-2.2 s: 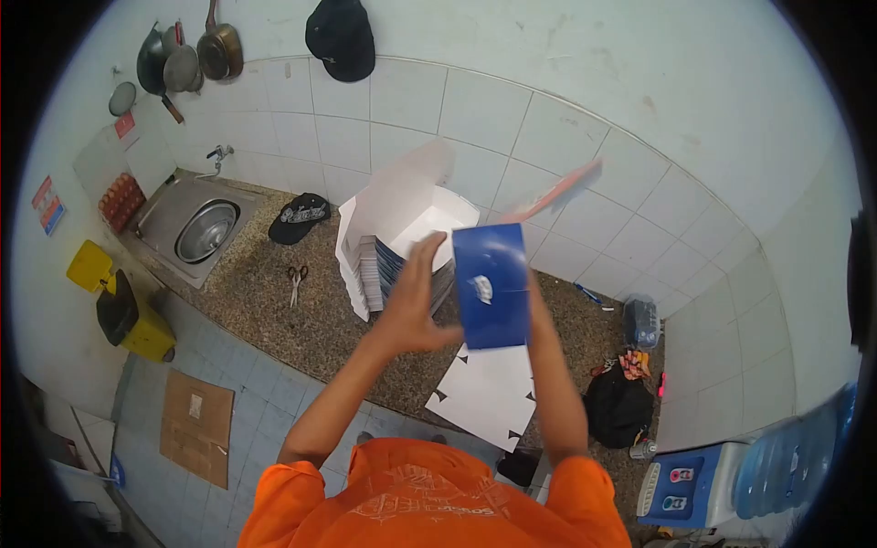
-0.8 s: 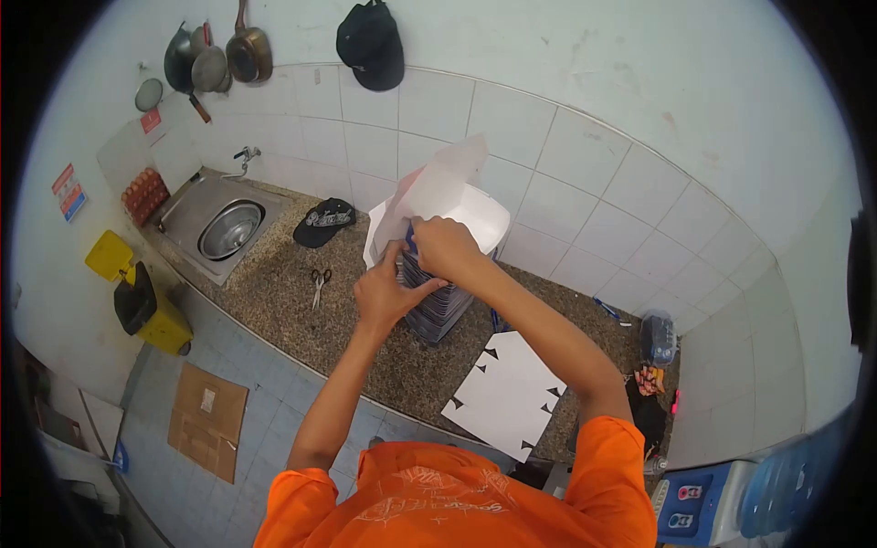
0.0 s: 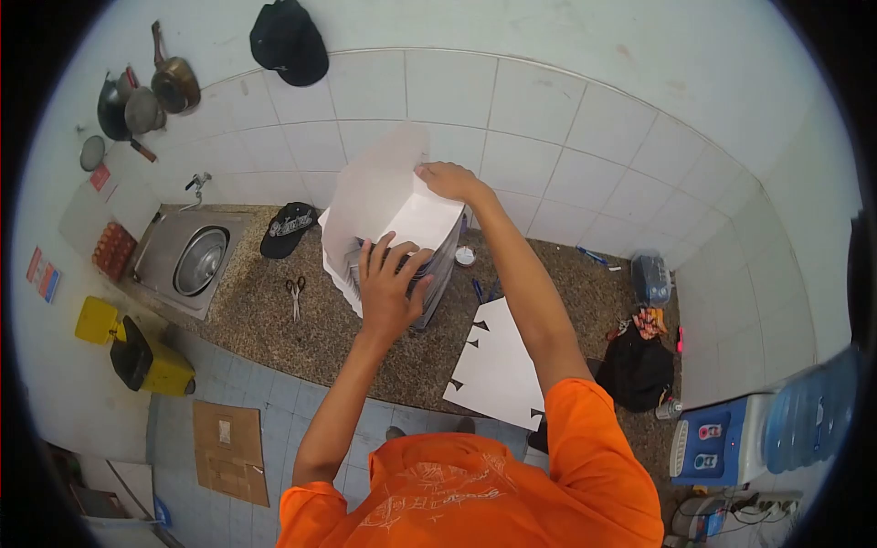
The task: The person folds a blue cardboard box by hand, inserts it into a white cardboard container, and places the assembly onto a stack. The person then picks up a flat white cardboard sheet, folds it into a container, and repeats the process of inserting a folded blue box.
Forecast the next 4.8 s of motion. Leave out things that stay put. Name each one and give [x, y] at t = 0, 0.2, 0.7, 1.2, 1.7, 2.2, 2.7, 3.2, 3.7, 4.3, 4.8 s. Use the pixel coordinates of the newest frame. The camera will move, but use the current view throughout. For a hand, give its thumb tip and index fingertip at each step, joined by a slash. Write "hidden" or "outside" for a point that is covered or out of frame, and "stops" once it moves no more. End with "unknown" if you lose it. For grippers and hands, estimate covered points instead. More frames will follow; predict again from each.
blue and white cardboard box: [499, 364] [499, 364] [513, 355] [525, 358] [534, 354] [524, 334] [520, 314] [521, 328] [527, 396] [465, 411] [474, 360]
left hand: [427, 277]/[427, 254] [427, 276]/[430, 256] [443, 337]/[442, 308] [470, 342]/[482, 345] [516, 377]/[494, 342] [535, 348]/[538, 351] [549, 364]/[556, 368] [543, 348]/[555, 359] [512, 387]/[519, 380] [468, 376]/[474, 350] [440, 382]/[448, 361]
right hand: [418, 170]/[419, 173] [429, 164]/[428, 165] [492, 426]/[484, 383] [525, 387]/[527, 384] [536, 396]/[546, 384] [549, 386]/[556, 368] [559, 377]/[571, 361] [547, 382]/[556, 362] [554, 376]/[560, 363] [467, 411]/[478, 383] [528, 380]/[529, 365]

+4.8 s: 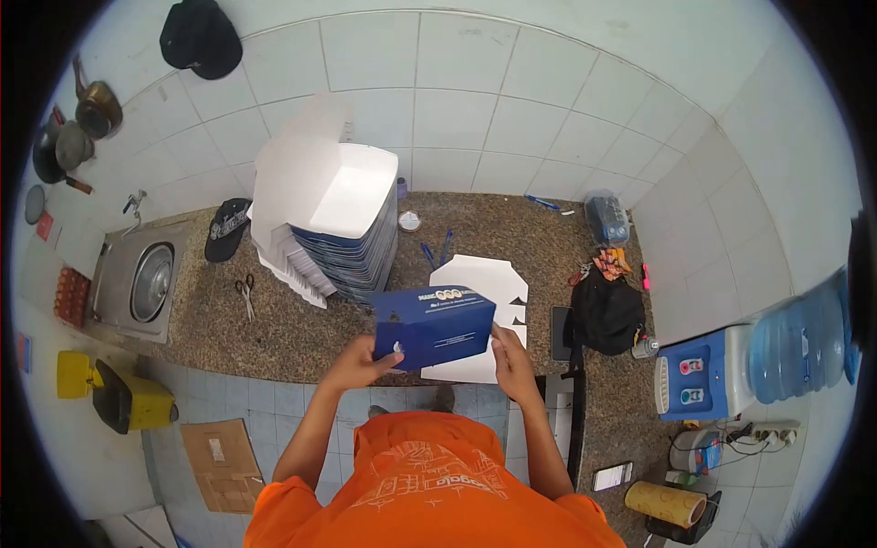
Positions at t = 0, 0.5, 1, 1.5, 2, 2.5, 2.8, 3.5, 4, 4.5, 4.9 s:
blue and white cardboard box: [433, 330] [422, 382] [431, 386] [443, 381] [457, 304] [480, 308] [480, 371] [465, 299] [354, 183] [339, 187] [338, 188]
left hand: [402, 361]/[407, 336] [429, 397]/[430, 399] [417, 373]/[424, 382] [449, 376]/[450, 383] [475, 311]/[485, 326] [475, 321]/[489, 337] [437, 360]/[458, 317] [468, 371]/[464, 311] [352, 261]/[338, 239] [348, 247]/[335, 251] [342, 253]/[305, 244]
right hand: [494, 342]/[493, 326] [451, 354]/[445, 335] [435, 366]/[431, 349] [450, 353]/[449, 345] [489, 335]/[498, 312] [488, 333]/[506, 323] [521, 344]/[521, 318] [516, 281]/[513, 264] [357, 150]/[366, 139] [355, 150]/[361, 130] [342, 254]/[349, 236]

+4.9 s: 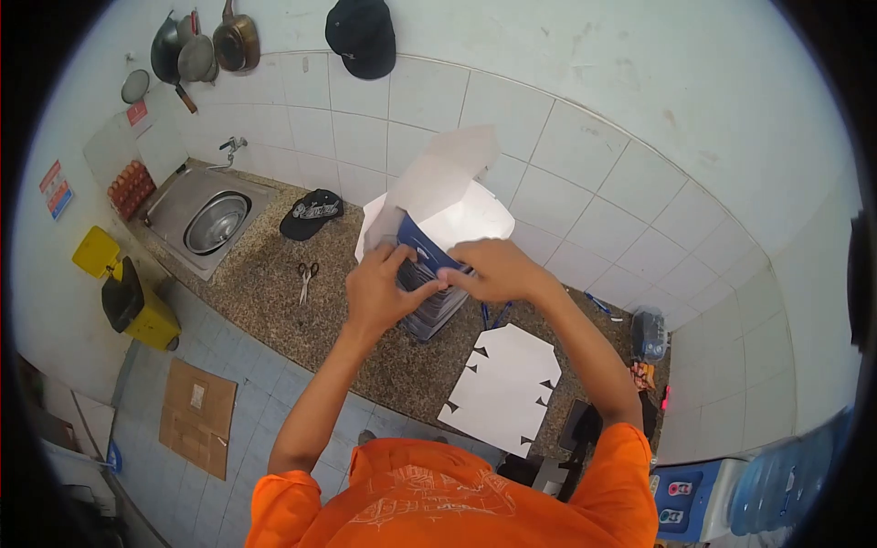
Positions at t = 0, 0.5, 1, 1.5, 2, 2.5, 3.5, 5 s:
blue and white cardboard box: [502, 388] [502, 388] [502, 388] [502, 388] [512, 385] [515, 388] [534, 389] [571, 377]
left hand: [441, 281]/[412, 260] [430, 276]/[399, 245] [456, 291]/[464, 267] [458, 290]/[468, 271] [476, 370]/[481, 346] [467, 391]/[471, 381] [469, 371]/[462, 372] [559, 391]/[560, 382]
right hand: [444, 281]/[451, 269] [415, 260]/[419, 251] [475, 182]/[478, 197] [505, 279]/[508, 276] [497, 424]/[494, 413] [493, 435]/[489, 421] [525, 408]/[525, 405] [550, 437]/[562, 424]

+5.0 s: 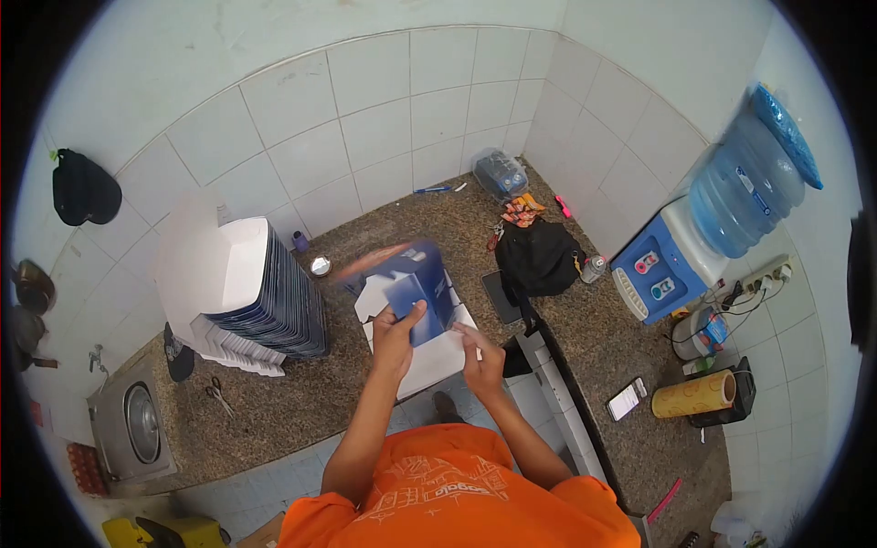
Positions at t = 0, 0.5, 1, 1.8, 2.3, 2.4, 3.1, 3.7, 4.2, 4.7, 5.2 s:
blue and white cardboard box: [411, 288] [416, 268] [420, 284] [428, 392] [402, 398] [398, 395] [398, 330] [412, 397] [390, 399] [359, 336] [365, 339]
left hand: [422, 304]/[419, 295] [433, 301]/[444, 300] [421, 302]/[435, 305] [398, 376]/[404, 359] [390, 377]/[389, 353] [388, 374]/[387, 350] [350, 368]/[362, 343] [403, 392]/[414, 399] [408, 382]/[416, 385] [385, 329]/[397, 329] [383, 347]/[398, 341]
right hand: [457, 343]/[453, 326] [446, 326]/[447, 299] [442, 333]/[441, 302] [426, 371]/[423, 355] [408, 374]/[406, 366] [405, 378]/[403, 364] [453, 335]/[454, 327] [419, 391]/[403, 379] [401, 354]/[392, 349] [405, 343]/[401, 321] [406, 341]/[419, 328]

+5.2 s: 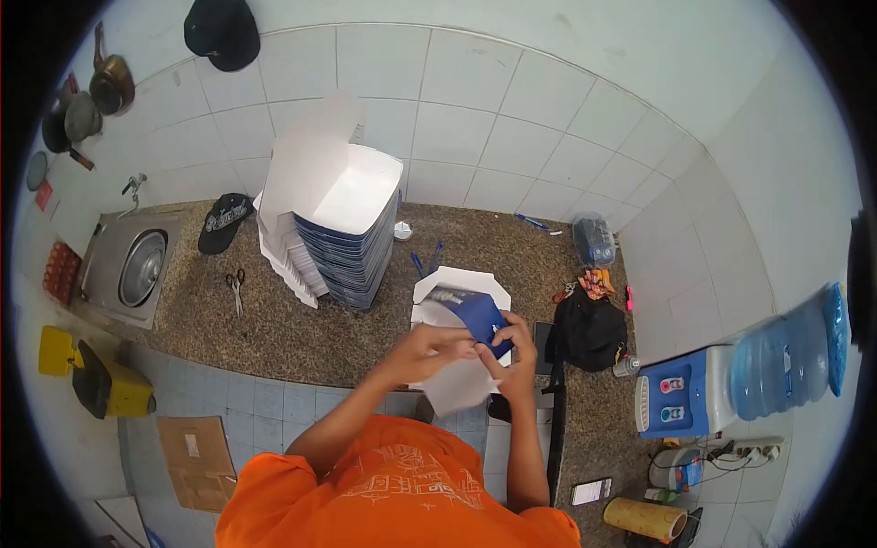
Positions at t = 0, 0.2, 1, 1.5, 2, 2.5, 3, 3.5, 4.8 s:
blue and white cardboard box: [469, 333] [461, 378] [472, 296] [347, 191] [339, 186] [331, 186] [331, 171] [319, 177] [347, 190]
left hand: [463, 345]/[474, 345] [409, 322]/[433, 304] [470, 376]/[429, 269] [347, 257]/[338, 241] [355, 251]/[334, 243] [358, 245]/[337, 247] [340, 248]/[290, 221] [349, 258]/[309, 228] [398, 347]/[403, 339]
right hand: [478, 349]/[496, 343] [499, 348]/[505, 338] [513, 280]/[494, 269] [367, 160]/[371, 144] [361, 160]/[360, 139] [359, 237]/[358, 224] [295, 204]/[304, 191] [305, 183]/[325, 185] [475, 330]/[492, 332]

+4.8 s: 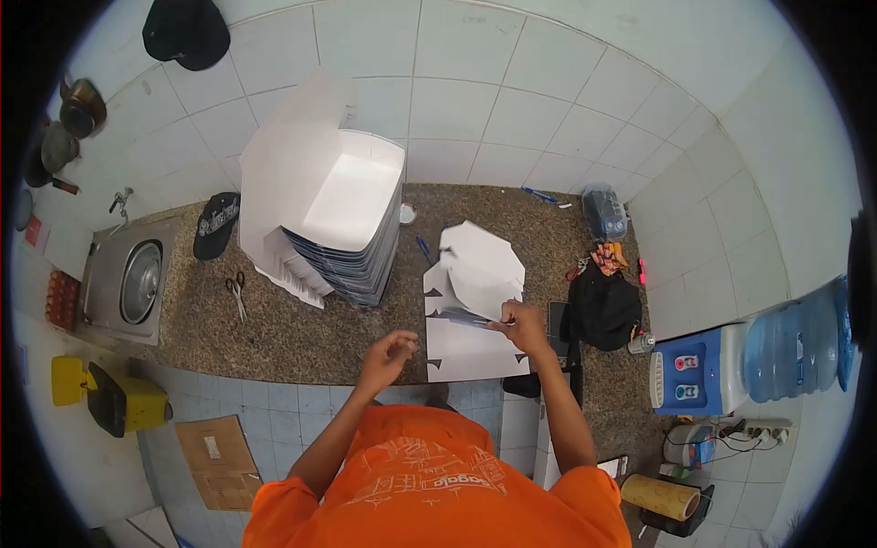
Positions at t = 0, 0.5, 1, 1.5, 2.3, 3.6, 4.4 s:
blue and white cardboard box: [482, 274] [480, 268] [502, 280] [481, 283] [503, 271] [519, 376] [463, 385]
left hand: [412, 348]/[416, 338] [427, 293]/[448, 298] [489, 344]/[469, 299] [496, 291]/[501, 293] [521, 315]/[532, 323] [482, 327]/[485, 311] [454, 360]/[460, 339]
right hand: [491, 322]/[508, 323] [481, 347]/[478, 338] [500, 351]/[510, 337] [519, 340]/[527, 319] [530, 327]/[536, 318] [411, 193]/[408, 156] [477, 360]/[476, 349]

